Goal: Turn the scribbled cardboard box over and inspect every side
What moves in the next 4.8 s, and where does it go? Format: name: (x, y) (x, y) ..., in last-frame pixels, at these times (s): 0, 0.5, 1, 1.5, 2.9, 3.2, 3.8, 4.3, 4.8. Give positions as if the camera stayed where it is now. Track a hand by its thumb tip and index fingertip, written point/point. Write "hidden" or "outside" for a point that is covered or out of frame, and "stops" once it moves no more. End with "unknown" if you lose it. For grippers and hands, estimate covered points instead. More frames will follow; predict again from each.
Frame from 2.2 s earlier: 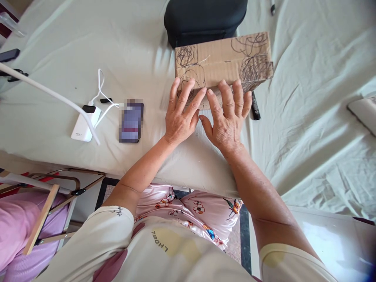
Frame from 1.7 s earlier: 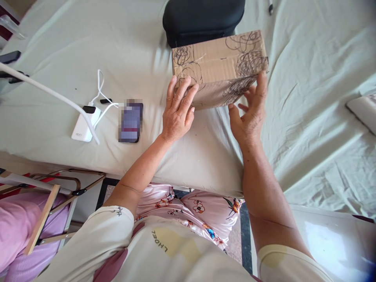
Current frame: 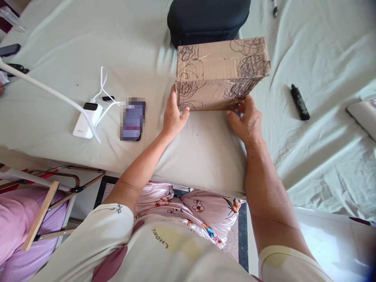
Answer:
scribbled cardboard box: (221, 74) (219, 76) (210, 88) (211, 76) (214, 77) (214, 76) (213, 76) (213, 77) (218, 71)
left hand: (189, 106)/(172, 84) (183, 101)/(165, 76) (187, 102)/(181, 83) (200, 113)/(200, 90) (193, 116)/(184, 92) (192, 118)/(185, 108) (196, 116)/(186, 105) (190, 114)/(186, 108) (194, 108)/(189, 110)
right hand: (224, 113)/(235, 92) (244, 101)/(257, 83) (237, 110)/(233, 102) (202, 125)/(197, 116) (229, 104)/(230, 111) (211, 115)/(225, 111) (211, 114)/(223, 112) (218, 114)/(228, 114) (222, 111)/(235, 98)

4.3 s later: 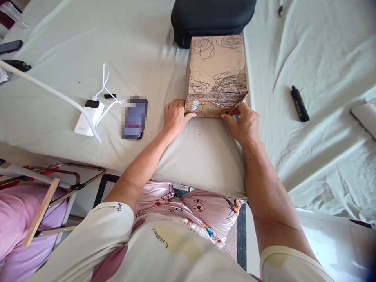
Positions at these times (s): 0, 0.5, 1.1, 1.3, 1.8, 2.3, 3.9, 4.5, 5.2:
scribbled cardboard box: (217, 76) (221, 70) (207, 66) (207, 65) (222, 70) (225, 69) (250, 66) (228, 69) (220, 73)
left hand: (192, 113)/(188, 107) (196, 108)/(192, 110) (185, 97)/(192, 90) (189, 99)/(194, 90) (191, 99)/(198, 87) (201, 106)/(211, 92) (205, 120)/(210, 101) (198, 109)/(197, 90) (199, 107)/(194, 91)
right hand: (220, 113)/(231, 114) (224, 111)/(238, 98) (216, 112)/(222, 109) (230, 107)/(243, 91) (209, 121)/(210, 122) (231, 104)/(243, 86) (277, 96)/(287, 87) (253, 98)/(247, 101) (214, 115)/(230, 89)

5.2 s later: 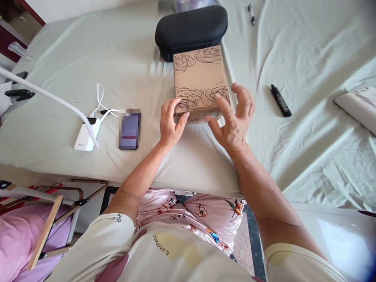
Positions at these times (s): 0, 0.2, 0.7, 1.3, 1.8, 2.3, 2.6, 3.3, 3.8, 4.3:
scribbled cardboard box: (200, 82) (200, 81) (201, 83) (199, 88) (204, 84) (205, 88) (204, 89) (195, 90) (199, 89) (202, 88)
left hand: (186, 114)/(180, 100) (187, 114)/(181, 100) (185, 113)/(181, 100) (169, 109)/(173, 94) (191, 120)/(189, 103) (182, 118)/(186, 105) (177, 115)/(184, 104) (183, 112)/(179, 93) (196, 122)/(194, 101) (200, 128)/(191, 106)
right hand: (201, 120)/(212, 95) (187, 129)/(189, 105) (220, 108)/(224, 92) (196, 129)/(191, 115) (209, 118)/(206, 101) (235, 104)/(237, 87) (235, 103)/(239, 86) (208, 119)/(208, 109) (213, 113)/(211, 103) (227, 104)/(237, 85)

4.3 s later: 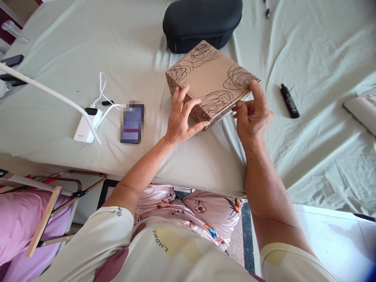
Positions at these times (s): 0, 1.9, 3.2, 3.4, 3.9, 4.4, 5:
scribbled cardboard box: (211, 83) (211, 81) (222, 80) (220, 80) (231, 76) (212, 83) (211, 78)
left hand: (206, 125)/(198, 101) (204, 120)/(210, 100) (189, 108)/(186, 87) (188, 110)/(187, 88) (202, 120)/(210, 99) (181, 108)/(181, 91) (206, 125)/(209, 107)
right hand: (236, 101)/(249, 82) (210, 115)/(216, 91) (247, 107)/(252, 90) (238, 108)/(248, 87) (198, 122)/(206, 96) (218, 116)/(214, 106) (232, 107)/(236, 91)

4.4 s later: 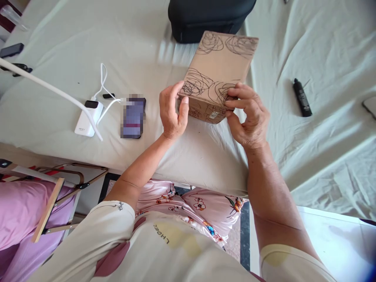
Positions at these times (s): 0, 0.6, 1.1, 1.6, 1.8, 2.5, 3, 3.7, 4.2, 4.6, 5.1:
scribbled cardboard box: (219, 75) (219, 70) (219, 70) (215, 78) (212, 80) (225, 79) (235, 70) (229, 74) (213, 79) (220, 80) (213, 75)
left hand: (185, 102)/(185, 84) (211, 121)/(215, 102) (219, 131)/(229, 113) (192, 105)/(192, 86) (184, 100)/(183, 83) (183, 97)/(182, 84) (203, 111)/(205, 88) (209, 116)/(219, 99) (200, 107)/(195, 89) (207, 113)/(204, 96) (194, 103)/(192, 87)
right hand: (224, 112)/(220, 102) (239, 102)/(245, 86) (221, 112)/(240, 83) (232, 113)/(239, 89) (233, 113)/(237, 92) (260, 100)/(259, 87) (202, 118)/(206, 94) (221, 115)/(235, 86) (233, 112)/(230, 94) (221, 116)/(237, 94) (231, 108)/(240, 85)

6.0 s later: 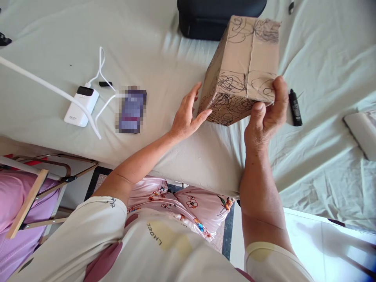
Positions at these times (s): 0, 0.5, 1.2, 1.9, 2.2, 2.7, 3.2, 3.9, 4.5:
scribbled cardboard box: (242, 69) (228, 67) (224, 63) (217, 72) (222, 76) (225, 80) (225, 76) (222, 73) (221, 74)
left hand: (210, 111)/(202, 86) (201, 101)/(205, 80) (184, 93)/(184, 82) (200, 100)/(185, 71) (206, 106)/(195, 81) (206, 108)/(196, 88) (190, 99)/(198, 86) (197, 109)/(189, 75) (196, 109)/(191, 77)

